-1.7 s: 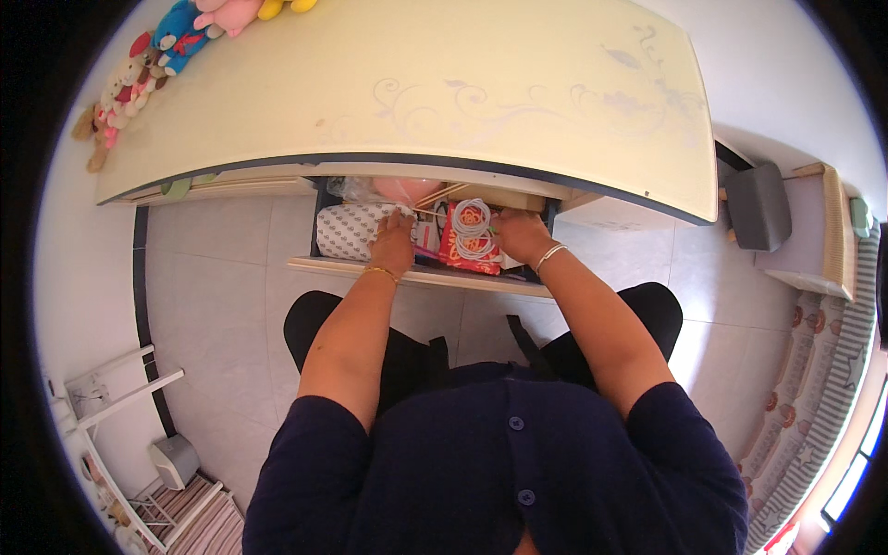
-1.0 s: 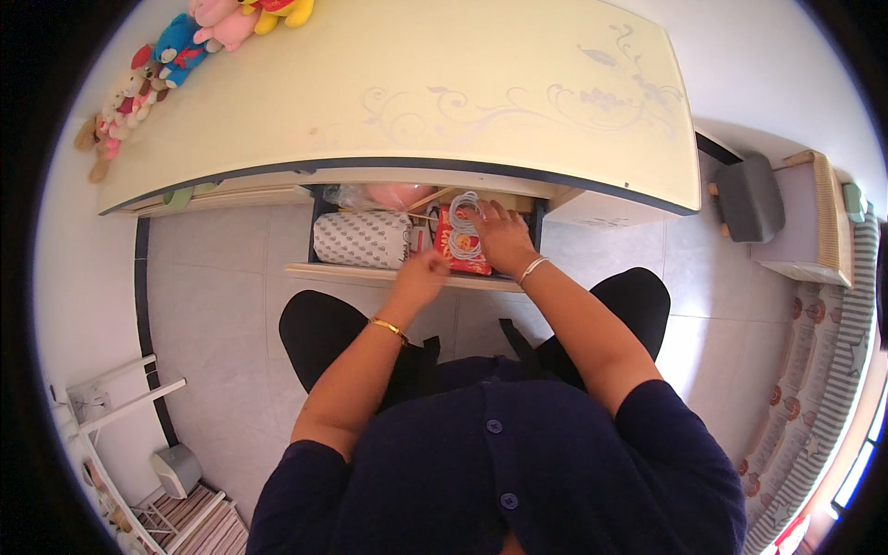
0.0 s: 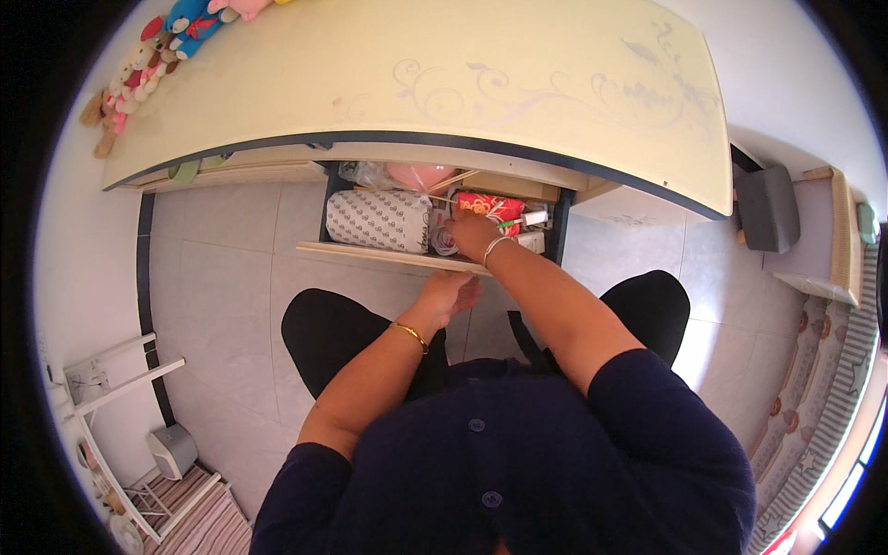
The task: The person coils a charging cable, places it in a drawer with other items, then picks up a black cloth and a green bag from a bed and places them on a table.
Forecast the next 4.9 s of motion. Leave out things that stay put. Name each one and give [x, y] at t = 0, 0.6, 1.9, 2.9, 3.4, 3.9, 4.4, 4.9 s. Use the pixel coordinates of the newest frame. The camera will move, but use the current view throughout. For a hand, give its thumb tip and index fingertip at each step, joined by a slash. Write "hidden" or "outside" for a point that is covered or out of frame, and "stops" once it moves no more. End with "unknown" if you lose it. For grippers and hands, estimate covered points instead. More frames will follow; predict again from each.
wooden cabinet drawer: [433, 236] [445, 204] hidden hidden hidden hidden hidden hidden
coiled white charging cable: [443, 236] [468, 185] hidden hidden hidden hidden hidden hidden
left hand: [470, 275]/[473, 278] [479, 222]/[478, 218] [443, 530]/[479, 433] unknown
right hand: [459, 237]/[451, 226] [501, 206]/[490, 202] outside/[441, 468] unknown

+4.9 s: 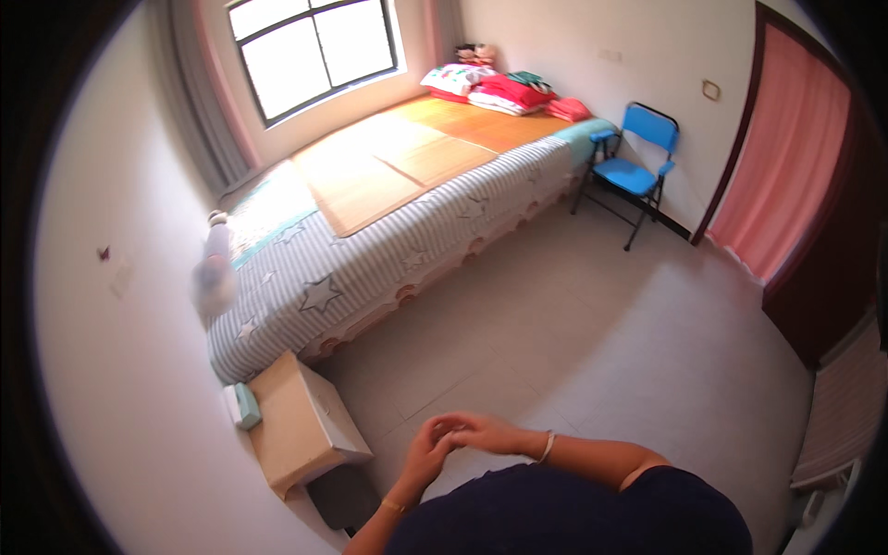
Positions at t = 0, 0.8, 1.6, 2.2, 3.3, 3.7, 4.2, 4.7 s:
green tote bag with white handles: [527, 79] [527, 79] [527, 79] [527, 79] [527, 79] [527, 79] [527, 79] [546, 99]
left hand: [454, 433]/[454, 417] [593, 245]/[596, 242] [653, 189]/[653, 190] [694, 163]/[695, 165] [593, 123]/[593, 123] [562, 125]/[561, 125] [547, 95]/[544, 89] [540, 97]/[537, 93]
right hand: [452, 441]/[433, 428] [598, 245]/[591, 235] [657, 188]/[652, 185] [702, 168]/[701, 166] [612, 116]/[609, 116] [580, 101]/[577, 102] [556, 92]/[555, 92] [552, 104]/[552, 104]

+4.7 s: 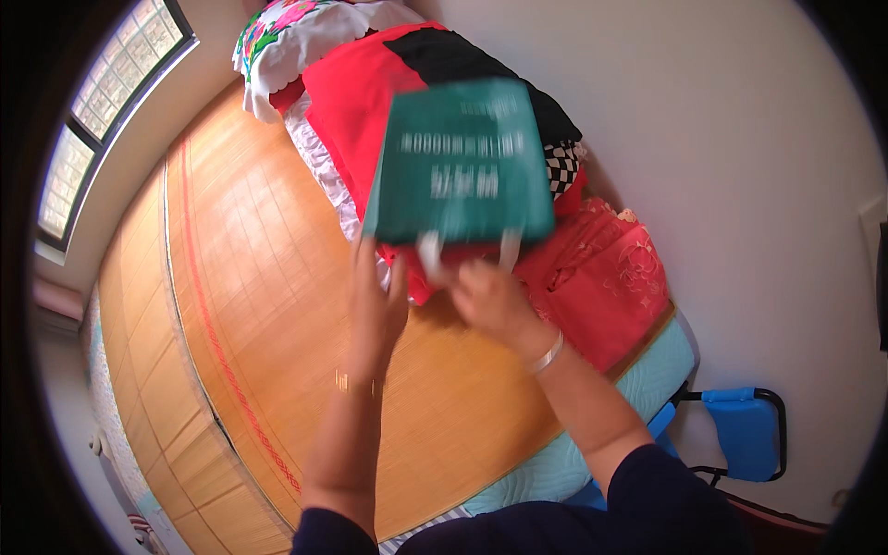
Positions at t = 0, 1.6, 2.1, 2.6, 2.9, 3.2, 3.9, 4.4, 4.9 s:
green tote bag with white handles: [461, 164] [313, 374] [313, 374] [313, 374] [313, 374] [313, 374] [313, 374] [313, 374] [364, 422]
black cloth with checkered layer: [513, 94] [454, 434] [433, 464] [458, 506] outside [690, 457] [609, 272] [614, 339] [614, 339]
left hand: [395, 276]/[379, 241] [433, 485]/[436, 478] [425, 478]/[422, 465] [423, 510]/[434, 495] [450, 543]/[453, 501] [586, 434]/[587, 371] [559, 377]/[553, 362] [405, 453]/[398, 440] [343, 496]/[359, 485]
right hand: [456, 304]/[458, 296] [469, 527]/[452, 511] [479, 456]/[499, 432] [498, 497]/[483, 492] [580, 504]/[556, 481] [744, 338]/[712, 309] [574, 282]/[586, 253] [427, 441]/[428, 420] [414, 541]/[405, 540]

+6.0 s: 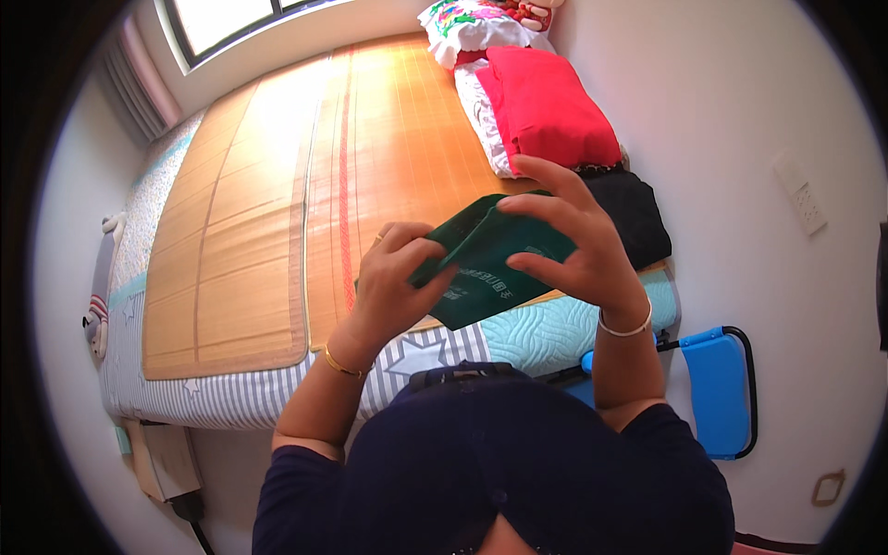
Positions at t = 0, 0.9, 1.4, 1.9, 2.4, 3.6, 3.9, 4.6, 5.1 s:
green tote bag with white handles: [486, 264] [495, 285] [469, 232] [453, 214] [430, 340] outside hidden hidden hidden
left hand: [449, 268]/[439, 257] [418, 288]/[415, 271] [397, 236]/[400, 232] [366, 232]/[376, 213] [351, 347]/[331, 301] outside outside unknown
right hand: [521, 241]/[523, 192] [563, 246]/[570, 234] [609, 181]/[625, 138] [531, 228]/[518, 218] [491, 262]/[474, 270] outside outside unknown

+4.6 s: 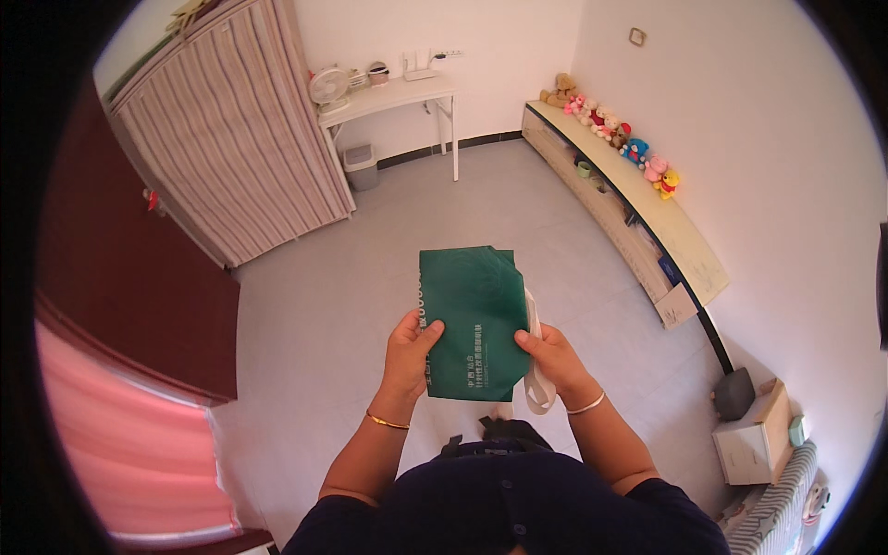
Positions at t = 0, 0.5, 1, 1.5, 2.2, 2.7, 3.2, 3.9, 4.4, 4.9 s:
green tote bag with white handles: [472, 323] [427, 125] [397, 79] [395, 48] [407, 87] [405, 86] [402, 75] [401, 41] [413, 39] [411, 49]
left hand: [439, 323]/[440, 308] [409, 167]/[411, 164] [388, 111]/[387, 110] [383, 77]/[377, 73] [407, 123]/[406, 116] [413, 123]/[413, 116] [383, 121]/[383, 126] [378, 78]/[378, 83] [413, 63]/[414, 62] [397, 87]/[400, 84]
right hand: [516, 334]/[503, 330] [462, 147]/[452, 156] [424, 108]/[429, 101] [417, 84]/[415, 86] [437, 108]/[439, 108] [411, 88]/[408, 83] [396, 100]/[391, 99] [416, 63]/[414, 61] [424, 62]/[423, 61] [423, 73]/[424, 73]

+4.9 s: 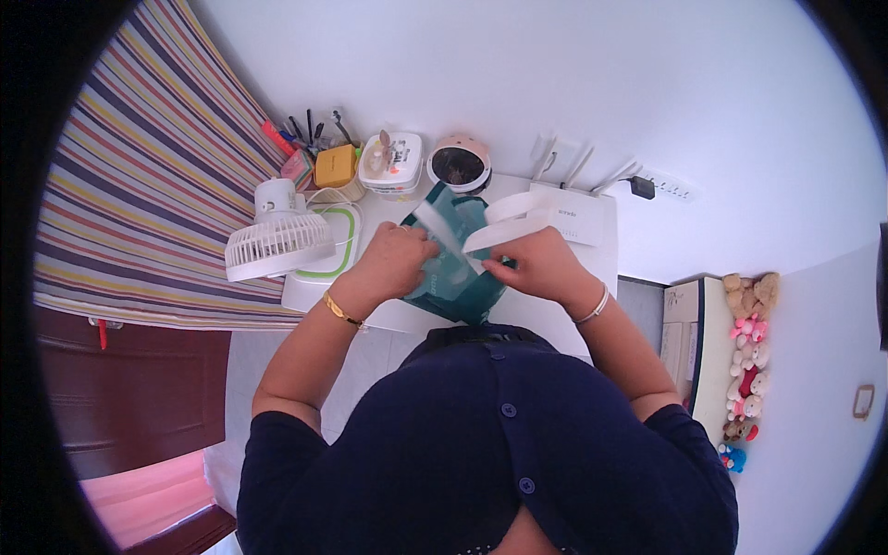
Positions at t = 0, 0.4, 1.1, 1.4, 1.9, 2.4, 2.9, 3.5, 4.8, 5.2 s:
green tote bag with white handles: [455, 257] [464, 258] [466, 251] [456, 254] [434, 275] [427, 262] [413, 262] stops
pink bear-shaped container: [458, 165] [458, 165] [458, 165] [458, 165] [458, 165] [467, 168] [454, 214] [425, 218] stops
white square lidded box: [391, 162] [391, 162] [391, 162] [391, 162] [391, 162] [391, 162] [391, 162] [409, 181] [405, 235] [408, 236]
left hand: [413, 271]/[426, 255] [431, 231]/[440, 221] [419, 229]/[410, 208] [425, 264]/[416, 239] [390, 301]/[384, 274] [384, 285]/[379, 252] [389, 282]/[372, 265] [406, 318]/[406, 321] [394, 279]/[386, 265] [404, 286]/[377, 261]
right hand: [499, 268]/[503, 264] [497, 264]/[494, 261] [487, 263]/[494, 257] [453, 275]/[445, 253] [462, 217]/[451, 191] [492, 207]/[482, 198] [489, 256]/[479, 233] [421, 185]/[430, 197] [426, 242]/[432, 250] [442, 252]/[444, 261]

